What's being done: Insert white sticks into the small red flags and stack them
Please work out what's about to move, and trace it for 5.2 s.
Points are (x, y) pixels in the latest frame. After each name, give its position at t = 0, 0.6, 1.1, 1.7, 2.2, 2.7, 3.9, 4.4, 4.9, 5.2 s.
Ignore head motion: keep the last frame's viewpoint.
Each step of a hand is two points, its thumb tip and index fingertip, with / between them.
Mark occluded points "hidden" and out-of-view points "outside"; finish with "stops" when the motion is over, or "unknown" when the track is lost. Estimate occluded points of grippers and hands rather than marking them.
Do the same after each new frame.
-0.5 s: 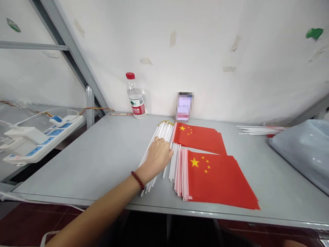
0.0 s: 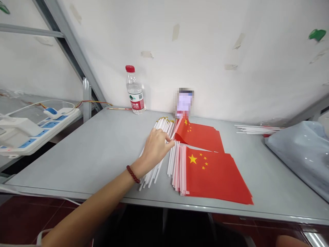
small red flag with yellow stars: (198, 135) (200, 136) (213, 139) (242, 147) (230, 187) (249, 212) (214, 173) (217, 176) stops
white stick with gold tip: (174, 134) (186, 131) (209, 133) (211, 141) (191, 140) (160, 149) hidden hidden hidden hidden
left hand: (170, 141)/(169, 146) (176, 145)/(173, 149) (185, 151)/(182, 154) (192, 159)/(194, 149) (194, 154)/(192, 148) (162, 132)/(164, 131) (187, 155)/(191, 151) (171, 148)/(168, 155) (170, 151)/(168, 156) (172, 145)/(170, 150)

